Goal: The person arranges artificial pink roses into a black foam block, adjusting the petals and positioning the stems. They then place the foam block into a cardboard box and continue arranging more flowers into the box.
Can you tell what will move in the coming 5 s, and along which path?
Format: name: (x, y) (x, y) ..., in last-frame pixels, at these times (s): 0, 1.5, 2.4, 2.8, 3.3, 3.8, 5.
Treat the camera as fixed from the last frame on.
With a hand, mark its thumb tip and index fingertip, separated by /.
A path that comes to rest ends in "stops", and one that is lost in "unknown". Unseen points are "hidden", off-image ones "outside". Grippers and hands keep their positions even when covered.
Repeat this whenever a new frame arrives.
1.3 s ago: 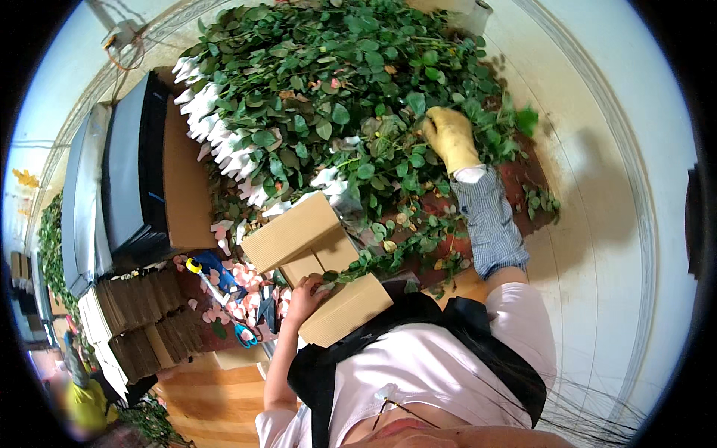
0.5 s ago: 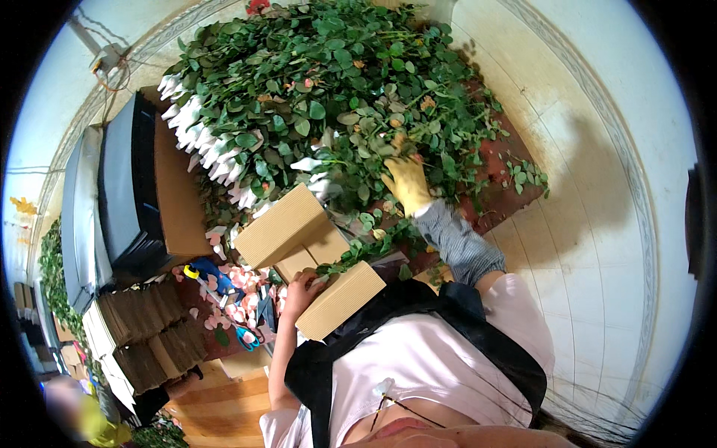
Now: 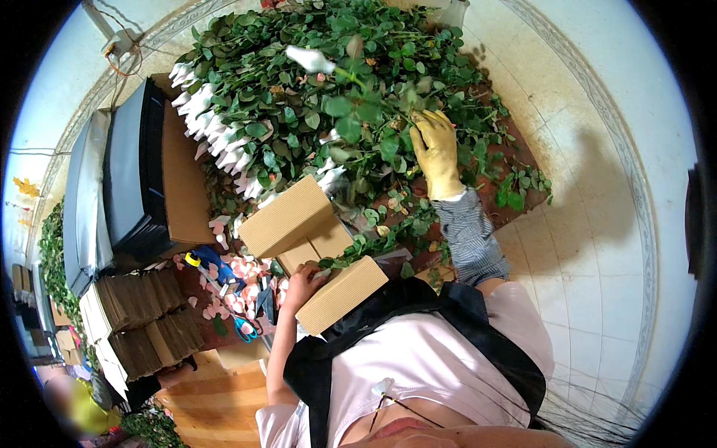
pink rose with leafy stem: hidden (371, 90) (365, 243) hidden hidden hidden hidden
pink rose with leafy stem: hidden hidden hidden (401, 103) (380, 61) (380, 143) (363, 238)
left hand: (324, 278)/(319, 270) (324, 286)/(316, 266) (313, 278)/(307, 270) (315, 276)/(307, 266) (316, 276)/(307, 258) (317, 277)/(306, 255) (313, 277)/(301, 259)
right hand: (415, 127)/(415, 116) (412, 79)/(408, 65) (385, 239)/(377, 230) (410, 113)/(411, 102) (431, 60)/(430, 54) (437, 83)/(412, 77) (421, 172)/(418, 167)

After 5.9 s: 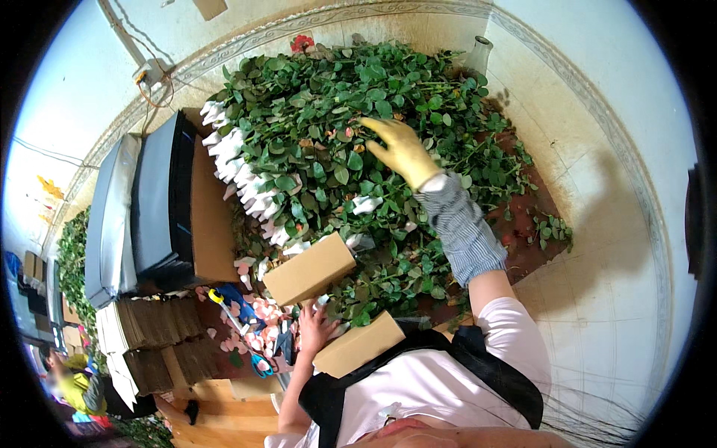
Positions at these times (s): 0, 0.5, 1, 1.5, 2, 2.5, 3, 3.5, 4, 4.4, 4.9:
pink rose with leafy stem: hidden (324, 100) (348, 144) (381, 242) (391, 263) hidden hidden hidden hidden hidden hidden
bunch of white foam net sleeves: hidden hidden hidden hidden (323, 313) (323, 313) (324, 314) (320, 307) (317, 306) (298, 325) (279, 379)
left hand: (337, 323)/(325, 306) (337, 321)/(325, 305) (338, 319)/(325, 302) (343, 319)/(330, 302) (337, 318)/(325, 303) (342, 332)/(339, 332) (336, 326)/(330, 325) (330, 311)/(325, 313) (322, 311)/(317, 313) (308, 317)/(307, 318) (293, 372)/(283, 372)
right hand: (369, 143)/(365, 124) (337, 111)/(333, 111) (390, 139)/(383, 139) (439, 210)/(419, 205) (419, 261)/(411, 248) (369, 318)/(367, 314) (374, 309)/(365, 304) (354, 300)/(355, 295) (356, 292)/(360, 293) (351, 292)/(351, 289) (344, 290)/(343, 283)

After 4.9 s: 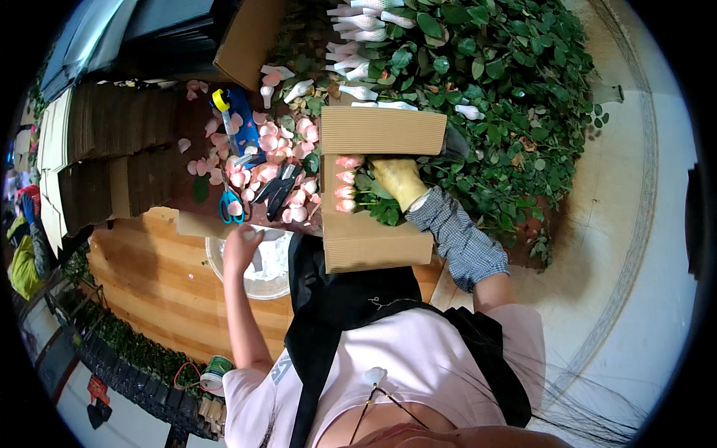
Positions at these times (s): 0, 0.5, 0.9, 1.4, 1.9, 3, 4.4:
left hand: (263, 229)/(250, 223) (328, 195)/(327, 192) (328, 200)/(328, 193) (339, 210)/(337, 195) (340, 209)/(337, 197) (332, 204)/(331, 189) (336, 199)/(333, 188)
right hand: (371, 165)/(372, 156) (361, 200)/(365, 193) (355, 206)/(358, 196) (354, 188)/(358, 181) (357, 179)/(358, 168) (361, 176)/(364, 176) (432, 198)/(434, 184)

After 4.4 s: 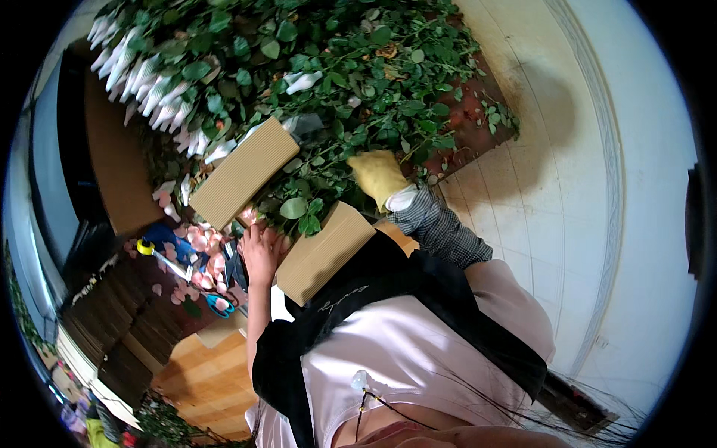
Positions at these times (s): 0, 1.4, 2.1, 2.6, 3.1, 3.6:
flat brown corrugated cardboard sheet: (118, 162) (118, 162) (118, 162) (118, 162) (115, 130) (225, 121)
left hand: (281, 237)/(272, 231) (243, 267)/(242, 263) (289, 239)/(281, 227) (296, 236)/(286, 223) (285, 234)/(278, 224) (275, 229)/(285, 221)
right hand: (351, 172)/(344, 159) (351, 161)/(337, 141) (281, 204)/(269, 199) (119, 209)/(108, 175) (131, 104)/(136, 100) (301, 231)/(283, 226)

